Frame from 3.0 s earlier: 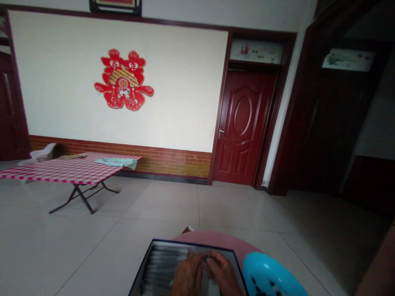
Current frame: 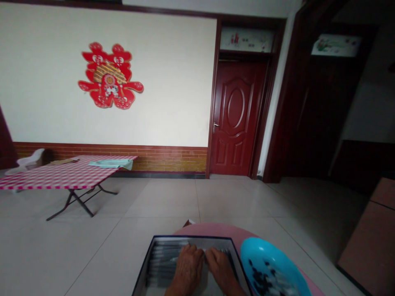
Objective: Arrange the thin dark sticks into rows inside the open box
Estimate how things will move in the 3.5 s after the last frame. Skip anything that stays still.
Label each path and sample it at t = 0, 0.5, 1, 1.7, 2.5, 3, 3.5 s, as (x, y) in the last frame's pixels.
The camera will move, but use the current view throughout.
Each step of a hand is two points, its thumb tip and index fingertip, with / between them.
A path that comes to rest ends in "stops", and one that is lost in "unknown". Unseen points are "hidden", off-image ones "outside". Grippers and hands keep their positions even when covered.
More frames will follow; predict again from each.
translucent pen barrel: (202, 254) (204, 253) (192, 242) (190, 240) (198, 251) (202, 242) (201, 248)
small clear pen cap: hidden hidden hidden hidden hidden (208, 238) (205, 246)
left hand: (199, 256)/(203, 260) (203, 253)/(205, 255) (193, 244)/(191, 237) (191, 243)/(192, 233) (198, 253)/(202, 245) (197, 251)/(204, 240) (200, 253)/(206, 243)
right hand: (207, 250)/(208, 263) (205, 248)/(207, 263) (201, 253)/(199, 271) (207, 255)/(201, 255) (249, 252)/(248, 254) (211, 239)/(207, 238) (206, 244)/(204, 242)

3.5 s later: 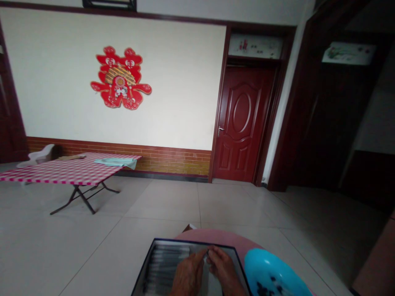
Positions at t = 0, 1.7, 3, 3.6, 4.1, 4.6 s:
left hand: (201, 262)/(209, 251) (198, 262)/(202, 258) (201, 265)/(208, 260) (201, 264)/(205, 269) stops
right hand: (209, 252)/(206, 250) outside unknown

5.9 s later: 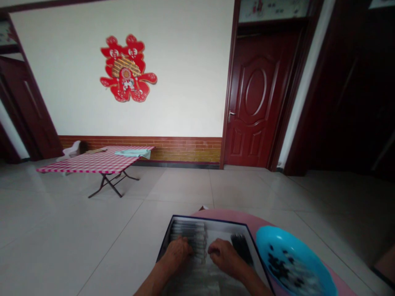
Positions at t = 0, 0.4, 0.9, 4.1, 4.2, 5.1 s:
thin dark pen refill: hidden hidden hidden hidden (234, 224) (232, 232)
left hand: (186, 254)/(190, 259) (184, 255)/(189, 257) (185, 258)/(190, 258) (213, 234)/(217, 228) (215, 234)/(218, 231) (219, 241)/(223, 237)
right hand: (215, 255)/(208, 257) (217, 270)/(210, 272) (222, 272)/(213, 273) unknown

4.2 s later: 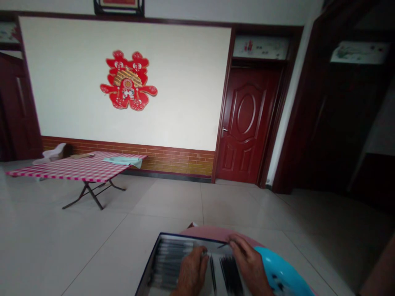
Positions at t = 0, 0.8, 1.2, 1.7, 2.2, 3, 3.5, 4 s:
thin dark pen refill: (225, 244) (222, 253) (215, 255) hidden hidden hidden hidden hidden
left hand: (204, 256)/(207, 252) (208, 263)/(213, 259) (207, 263)/(213, 254) (205, 261)/(211, 251) (207, 262)/(212, 255) (207, 265)/(211, 256) (208, 262)/(212, 255) (207, 261)/(211, 253)
right hand: (231, 243)/(227, 237) (231, 245)/(234, 237) (221, 250)/(218, 247) (216, 258)/(210, 256) (284, 274)/(276, 271) (284, 286)/(276, 281) (249, 251)/(246, 244) (217, 252)/(217, 250)

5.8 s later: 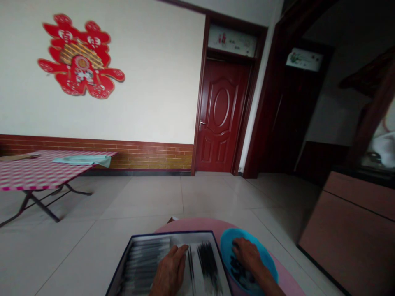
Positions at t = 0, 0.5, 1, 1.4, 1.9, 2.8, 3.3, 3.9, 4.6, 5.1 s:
small black pen tip: hidden (211, 231) (199, 239) (187, 246) (187, 249) hidden hidden hidden hidden hidden
left hand: (184, 256)/(188, 247) (185, 254)/(188, 250) (183, 252)/(187, 245) (182, 254)/(188, 247) (181, 253)/(185, 253) (181, 255)/(185, 256) (181, 255)/(185, 256) (180, 256)/(185, 257) (183, 258)/(186, 260) (183, 259)/(185, 261)
right hand: (237, 248)/(234, 248) (214, 233)/(209, 232) unknown

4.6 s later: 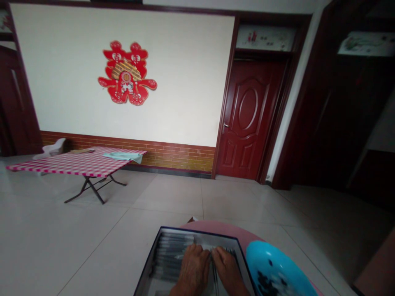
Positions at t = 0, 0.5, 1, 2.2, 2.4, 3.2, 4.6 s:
translucent pen barrel: (209, 252) (209, 252) (207, 253) (197, 237) (202, 244) (208, 250) (210, 253)
small clear pen cap: hidden hidden hidden hidden hidden (273, 253) (215, 247)
left hand: (206, 258)/(209, 261) (206, 260)/(209, 263) (206, 259)/(209, 264) (197, 243)/(196, 235) (201, 250)/(204, 241) (207, 255)/(210, 246) (214, 252)/(214, 268)
right hand: (213, 250)/(212, 261) (213, 251)/(211, 264) (210, 252)/(210, 267) (214, 258)/(209, 265) (254, 252)/(246, 249) (271, 256)/(270, 256) (219, 244)/(214, 240)

